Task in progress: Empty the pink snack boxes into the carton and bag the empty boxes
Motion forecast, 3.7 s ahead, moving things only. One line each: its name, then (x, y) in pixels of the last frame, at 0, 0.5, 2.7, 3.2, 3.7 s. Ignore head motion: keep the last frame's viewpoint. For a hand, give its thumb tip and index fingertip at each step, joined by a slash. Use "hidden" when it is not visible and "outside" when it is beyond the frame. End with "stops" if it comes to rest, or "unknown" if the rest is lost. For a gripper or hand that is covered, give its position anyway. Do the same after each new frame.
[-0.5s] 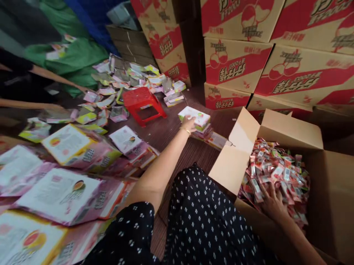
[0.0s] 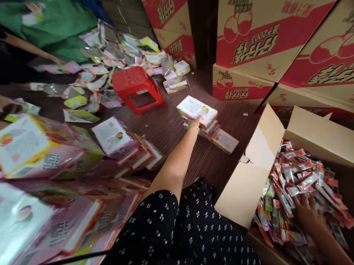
white and lime-green snack box: (197, 112) (198, 112) (291, 194) (301, 198) outside

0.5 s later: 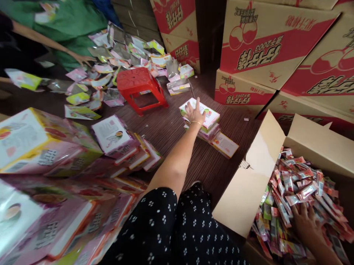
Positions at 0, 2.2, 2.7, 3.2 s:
white and lime-green snack box: (200, 114) (298, 209) (310, 215) outside
left hand: (208, 111)/(199, 105) (289, 210)/(297, 180) (287, 182)/(285, 181) (320, 215)/(351, 215)

